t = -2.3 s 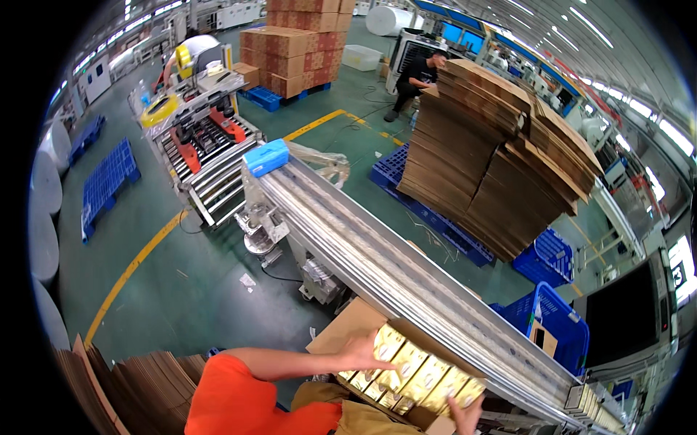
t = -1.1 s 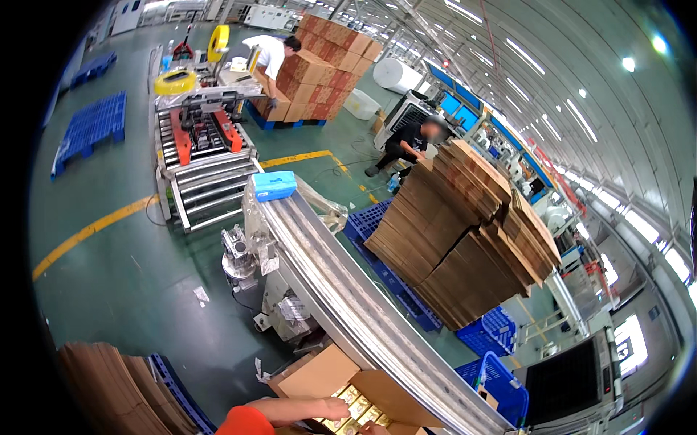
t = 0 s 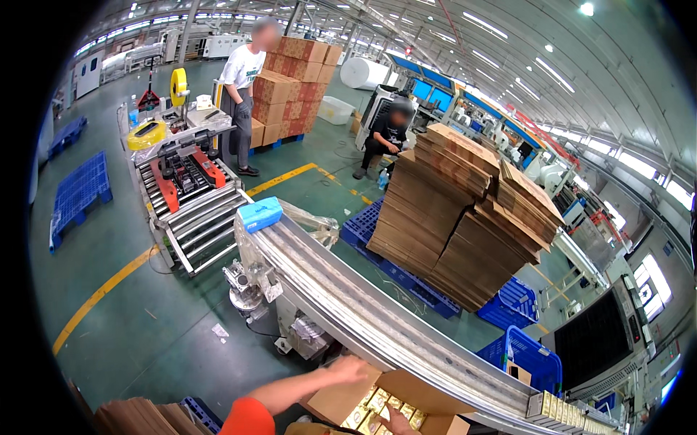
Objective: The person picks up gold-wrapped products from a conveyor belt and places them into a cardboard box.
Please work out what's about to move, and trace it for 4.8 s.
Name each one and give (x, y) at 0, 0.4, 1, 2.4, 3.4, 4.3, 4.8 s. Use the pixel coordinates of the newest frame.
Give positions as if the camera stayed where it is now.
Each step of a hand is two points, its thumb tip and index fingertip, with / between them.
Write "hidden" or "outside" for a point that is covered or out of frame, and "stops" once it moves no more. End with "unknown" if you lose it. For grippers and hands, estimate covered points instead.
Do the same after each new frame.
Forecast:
plastic water bottle: hidden hidden hidden hidden hidden (399, 224) outside
left hand: (369, 379)/(366, 367) (392, 323)/(388, 322) (388, 299)/(380, 302) (344, 208)/(336, 195) (336, 173)/(311, 173) (414, 195)/(412, 184) outside/(587, 433)
right hand: (376, 423)/(387, 406) (398, 417)/(411, 407) (411, 409)/(417, 404) (417, 381)/(425, 374) (421, 369)/(435, 363) (441, 360)/(462, 343) outside

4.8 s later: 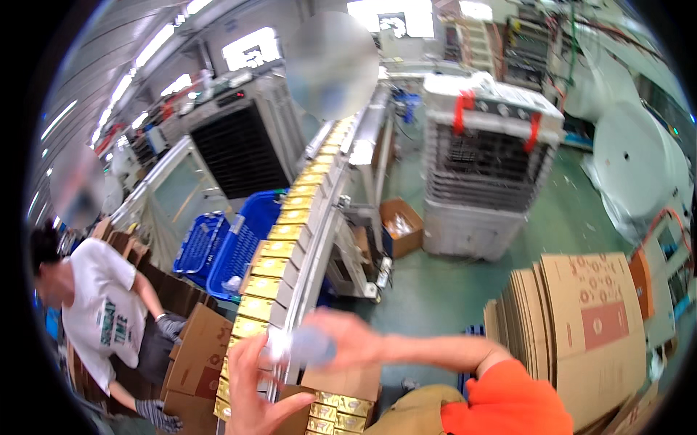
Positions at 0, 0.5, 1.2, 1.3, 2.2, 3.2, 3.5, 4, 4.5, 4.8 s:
row of gold-wrapped packs: (233, 368) (233, 368) (233, 368) (233, 368) (233, 368) (235, 431) outside (328, 406) (329, 402) (333, 385)
plastic water bottle: (302, 346) (515, 78) (461, 64) (457, 64) hidden hidden hidden hidden hidden hidden
left hand: (309, 398)/(268, 351) (305, 337)/(289, 323) (345, 421)/(319, 421) (346, 421)/(319, 421) outside outside outside (320, 425)/outside (320, 430)/outside (229, 424)/(227, 430)
right hand: (323, 366)/(311, 324) (504, 72)/(519, 72) (451, 64)/(470, 61) (449, 65)/(467, 61) (460, 341)/(463, 336) (234, 418)/(236, 380) outside/(231, 400) (333, 388)/(331, 366) (341, 388)/(339, 378) (272, 356)/(269, 343)

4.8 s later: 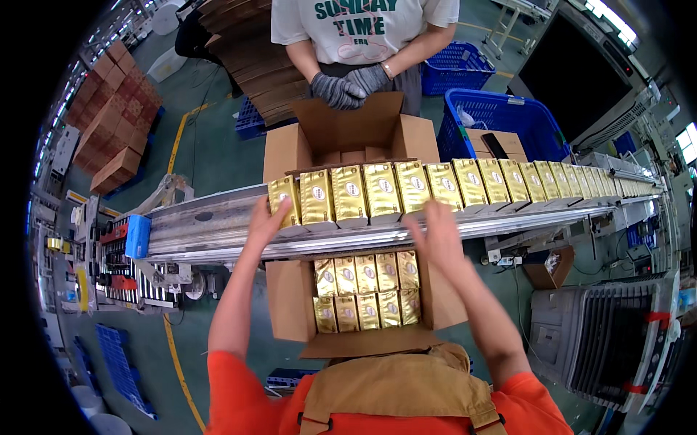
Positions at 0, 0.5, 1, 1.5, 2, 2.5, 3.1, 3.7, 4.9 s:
row of gold-wrapped packs: (350, 195) (321, 200) (362, 299) (399, 318) (396, 319) (396, 319) (396, 319) (396, 319) hidden
row of gold-wrapped packs: (492, 183) (492, 183) (492, 183) (492, 183) (445, 190) (390, 221) (394, 280) (399, 278) hidden
cardboard box: (366, 297) (366, 297) (366, 297) (366, 297) (366, 297) (366, 297) (366, 297) (392, 303) (447, 298)
left hand: (281, 204)/(269, 200) (280, 197)/(266, 193) (312, 306)/(283, 279) (358, 258)/(341, 263) (372, 192)/(345, 188) (337, 243)/(297, 219) (358, 287)/(333, 272) (343, 343)/(320, 321) (382, 303)/(383, 309)
right hand: (404, 229)/(419, 219) (362, 195)/(394, 167) (413, 310)/(446, 270) (439, 308)/(448, 297) (474, 189)/(496, 186) (439, 234)/(469, 204) (434, 281)/(452, 256) (449, 339)/(464, 290) (503, 251)/(499, 249)

